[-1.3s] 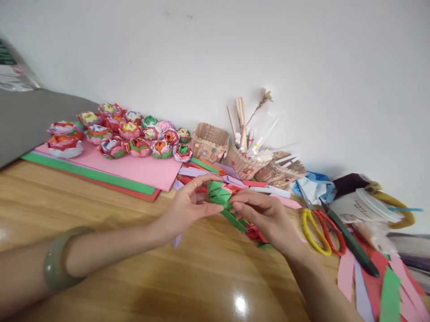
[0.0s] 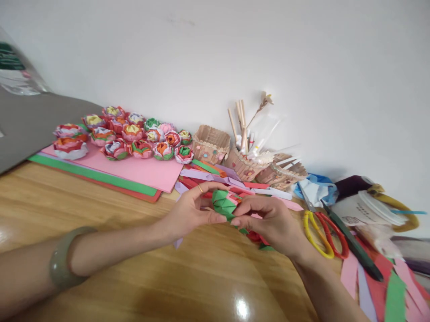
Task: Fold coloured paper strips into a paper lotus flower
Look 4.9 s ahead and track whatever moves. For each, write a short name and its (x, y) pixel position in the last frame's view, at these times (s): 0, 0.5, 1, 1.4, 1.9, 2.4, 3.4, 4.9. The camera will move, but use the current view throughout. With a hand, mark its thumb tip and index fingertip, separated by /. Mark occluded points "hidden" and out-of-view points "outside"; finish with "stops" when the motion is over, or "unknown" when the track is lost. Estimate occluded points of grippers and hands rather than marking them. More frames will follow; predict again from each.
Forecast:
green, pink and orange paper lotus: (225, 203) (224, 201) (225, 203) (224, 199) (223, 199) (225, 200) (217, 192) (218, 192)
left hand: (229, 220)/(226, 190) (230, 217)/(227, 188) (230, 217)/(228, 190) (228, 212)/(226, 185) (227, 211)/(225, 185) (229, 211)/(228, 185) (224, 199)/(212, 181) (224, 198)/(215, 181)
right hand: (226, 220)/(233, 224) (228, 216)/(232, 224) (219, 219)/(235, 225) (231, 213)/(231, 221) (229, 213)/(230, 222) (223, 213)/(233, 222) (232, 202)/(227, 200) (233, 215)/(221, 214)

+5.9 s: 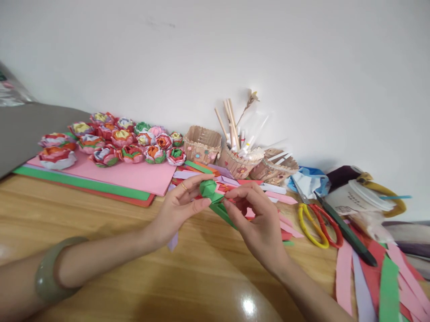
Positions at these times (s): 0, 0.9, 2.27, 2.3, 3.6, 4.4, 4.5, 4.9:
left hand: (211, 199)/(212, 177) (217, 208)/(214, 174) (217, 204)/(211, 180) (216, 204)/(210, 180) (216, 203)/(215, 181) (216, 203)/(214, 185) (217, 205)/(214, 184) (220, 206)/(215, 185)
right hand: (228, 199)/(224, 201) (224, 210)/(220, 213) (227, 202)/(220, 205) (227, 201)/(220, 204) (222, 205)/(225, 213) (222, 206)/(223, 211) (221, 208)/(223, 212) (219, 205)/(223, 215)

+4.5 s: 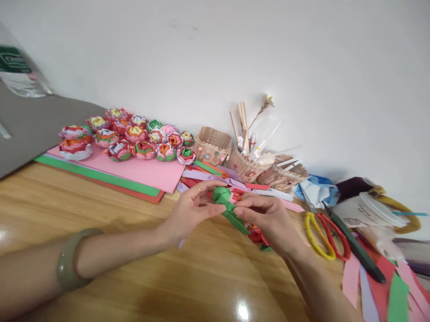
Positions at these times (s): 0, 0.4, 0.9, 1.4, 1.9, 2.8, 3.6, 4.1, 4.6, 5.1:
left hand: (227, 207)/(225, 186) (230, 208)/(225, 187) (230, 209)/(226, 188) (230, 208)/(228, 187) (225, 206)/(226, 185) (224, 205)/(223, 187) (226, 207)/(225, 188) (227, 213)/(226, 191) (229, 217)/(228, 193) (224, 199)/(225, 184)
right hand: (232, 210)/(233, 214) (230, 207)/(233, 218) (226, 211)/(232, 218) (230, 212)/(230, 216) (224, 207)/(227, 218) (225, 210)/(226, 221) (229, 211)/(228, 220) (228, 215)/(228, 220) (223, 220)/(232, 223) (233, 207)/(233, 215)

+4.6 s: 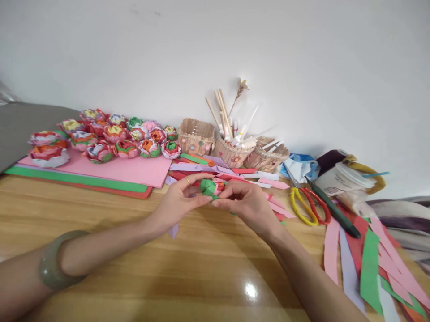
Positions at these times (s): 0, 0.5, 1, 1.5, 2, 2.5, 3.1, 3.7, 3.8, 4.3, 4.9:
green, pink and orange paper lotus: (212, 188) (213, 179) (211, 185) (205, 175) (204, 173) (210, 179) (210, 179) (209, 180) (209, 180) (212, 182) (211, 183)
left hand: (216, 198)/(214, 177) (209, 183)/(210, 170) (216, 194)/(208, 179) (207, 181)/(201, 175) (201, 172)/(203, 173) (201, 176)/(210, 172) (213, 189)/(206, 165) (214, 193)/(207, 167) (214, 193)/(208, 167) (214, 194)/(210, 168) (214, 194)/(211, 168)
right hand: (210, 201)/(219, 204) (218, 189)/(219, 196) (214, 199)/(220, 205) (227, 186)/(217, 174) (228, 189)/(215, 181) (219, 191)/(215, 184) (219, 193)/(216, 188) (219, 190)/(212, 197) (220, 190)/(212, 197) (220, 194)/(218, 203) (214, 198)/(218, 201)

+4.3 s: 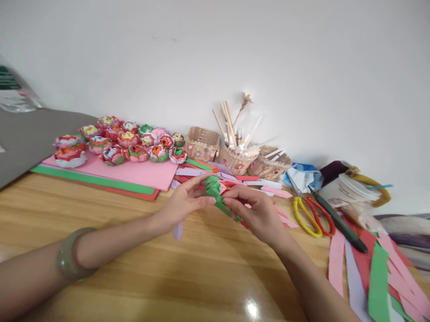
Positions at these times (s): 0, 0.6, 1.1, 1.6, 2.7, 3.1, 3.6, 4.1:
green, pink and orange paper lotus: (216, 187) (215, 188) (215, 188) (214, 189) (208, 185) (207, 180) (213, 183) (210, 185)
left hand: (218, 199)/(215, 174) (218, 199)/(216, 174) (218, 198)/(215, 178) (218, 199)/(214, 177) (213, 190)/(207, 179) (208, 185)/(205, 177) (207, 178)/(217, 181) (215, 196)/(212, 179)
right hand: (224, 198)/(222, 207) (218, 202)/(221, 205) (215, 199)/(220, 204) (214, 201)/(220, 208) (220, 191)/(214, 190) (224, 199)/(207, 186) (220, 194)/(220, 182) (221, 197)/(216, 186)

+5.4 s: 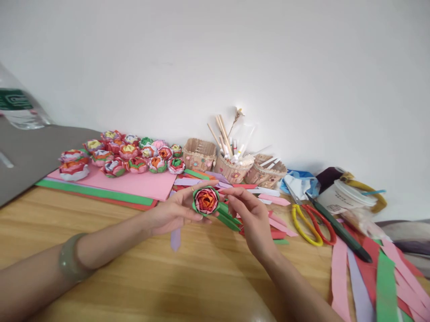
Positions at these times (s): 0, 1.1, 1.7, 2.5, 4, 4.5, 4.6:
left hand: (204, 220)/(215, 180) (212, 215)/(212, 183) (212, 204)/(203, 190) (217, 211)/(206, 195) (216, 213)/(211, 193) (215, 208)/(209, 191) (213, 203)/(207, 190)
right hand: (228, 196)/(222, 194) (214, 211)/(216, 214) (215, 207)/(210, 210) (219, 210)/(214, 214) (210, 211)/(211, 221) (217, 207)/(213, 216) (219, 205)/(213, 213)

